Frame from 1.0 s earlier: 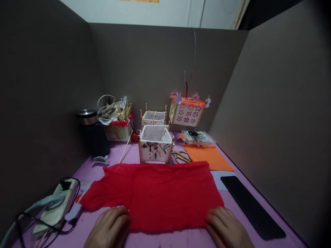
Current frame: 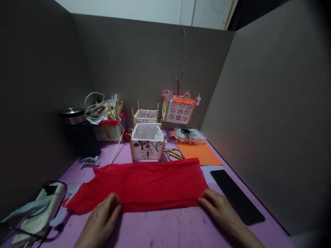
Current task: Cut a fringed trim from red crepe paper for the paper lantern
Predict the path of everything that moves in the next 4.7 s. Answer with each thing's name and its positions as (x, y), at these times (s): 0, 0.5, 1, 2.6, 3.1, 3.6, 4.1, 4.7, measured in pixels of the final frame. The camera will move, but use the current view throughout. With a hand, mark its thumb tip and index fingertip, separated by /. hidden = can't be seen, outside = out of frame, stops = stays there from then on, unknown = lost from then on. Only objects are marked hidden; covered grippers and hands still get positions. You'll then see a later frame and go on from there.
left hand: (120, 204)/(119, 208) (120, 200)/(120, 202) (162, 232)/(167, 206) (166, 228)/(170, 208) (153, 208)/(165, 194) (161, 218)/(171, 198) (166, 222)/(171, 197) (166, 227)/(175, 200)
right hand: (199, 197)/(204, 205) (196, 188)/(203, 194) (196, 187)/(200, 189) (166, 227)/(168, 201) (189, 202)/(184, 191) (161, 222)/(168, 191) (199, 200)/(201, 192) (199, 193)/(201, 193)

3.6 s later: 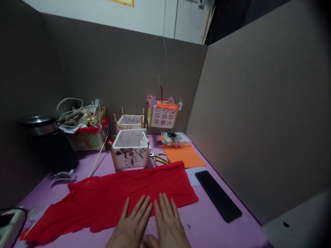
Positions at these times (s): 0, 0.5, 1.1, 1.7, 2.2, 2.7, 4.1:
left hand: (146, 231)/(156, 207) (150, 236)/(156, 206) (150, 241)/(160, 209) (151, 240)/(162, 209) (148, 240)/(163, 212) outside/(138, 210) (124, 233)/(129, 202)
right hand: (145, 236)/(153, 200) (183, 205)/(186, 196) (183, 198)/(185, 198) (186, 192)/(189, 196) (147, 244)/(149, 205) (175, 222)/(180, 195) (176, 213)/(179, 188)

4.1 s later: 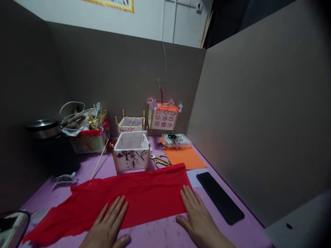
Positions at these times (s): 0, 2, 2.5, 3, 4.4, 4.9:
red crepe paper sheet: (118, 196) hidden (118, 216) (118, 216) hidden (90, 204)
small black-handled scissors: (172, 137) (173, 151) (180, 183) (193, 235) (202, 217) (177, 231)
right hand: (178, 216)/(181, 190) (176, 158)/(179, 164) unknown

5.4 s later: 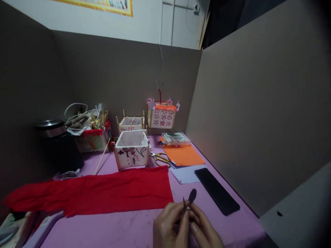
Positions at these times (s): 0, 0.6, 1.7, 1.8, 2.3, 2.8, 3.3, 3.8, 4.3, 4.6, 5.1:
red crepe paper sheet: (95, 194) (100, 192) (105, 190) (104, 190) (102, 191) (101, 191) (100, 192) (99, 192) stops
small black-handled scissors: (188, 205) (194, 208) (181, 201) (180, 201) (185, 206) (181, 204) (184, 203) (179, 204) (178, 205) (181, 209) (181, 209)
left hand: (187, 213)/(191, 206) (159, 198)/(157, 192) (169, 217)/(178, 196) (169, 220)/(178, 197) (169, 221)/(178, 198) (169, 223)/(177, 198) unknown
right hand: (191, 217)/(185, 204) (195, 202)/(198, 214) (183, 197)/(184, 203) (182, 197)/(183, 203) (188, 200)/(189, 207) (184, 197)/(184, 204) (186, 197)/(188, 205) (191, 216)/(176, 197) (186, 219)/(174, 193) (194, 213)/(178, 200) (195, 214)/(187, 212)

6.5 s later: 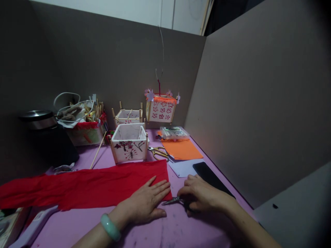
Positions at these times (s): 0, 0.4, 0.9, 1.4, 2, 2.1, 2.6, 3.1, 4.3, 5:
small black-handled scissors: (177, 200) (177, 200) (176, 202) (178, 201) (175, 202) (174, 202) (172, 202) (171, 202) (164, 203) (163, 203)
right hand: (192, 207)/(180, 200) (190, 207)/(179, 201) (188, 210)/(179, 202) (190, 208)/(181, 204) (188, 211)/(179, 203) (186, 211)/(178, 202) (180, 209)/(174, 203) (181, 210)/(174, 203) (175, 208)/(172, 204) (175, 207)/(170, 204)

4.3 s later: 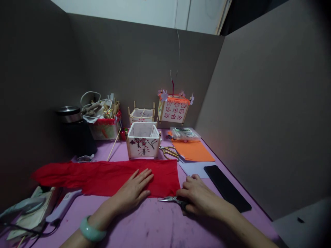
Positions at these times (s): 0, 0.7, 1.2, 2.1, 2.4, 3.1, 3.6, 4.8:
small black-handled scissors: (175, 200) (174, 200) (174, 198) (171, 201) (171, 201) (171, 203) (168, 203) (166, 202)
left hand: (149, 192)/(155, 176) (148, 190)/(155, 177) (148, 191)/(155, 177) (134, 199)/(136, 197) (140, 209)/(138, 206) (149, 193)/(143, 197) (150, 194)/(143, 201) (143, 195)/(143, 195)
right hand: (186, 206)/(183, 202) (186, 205)/(181, 202) (186, 204)/(180, 200) (185, 210)/(179, 205) (185, 210)/(176, 205) (183, 214)/(173, 204) (180, 216)/(173, 206) (176, 213)/(171, 207)

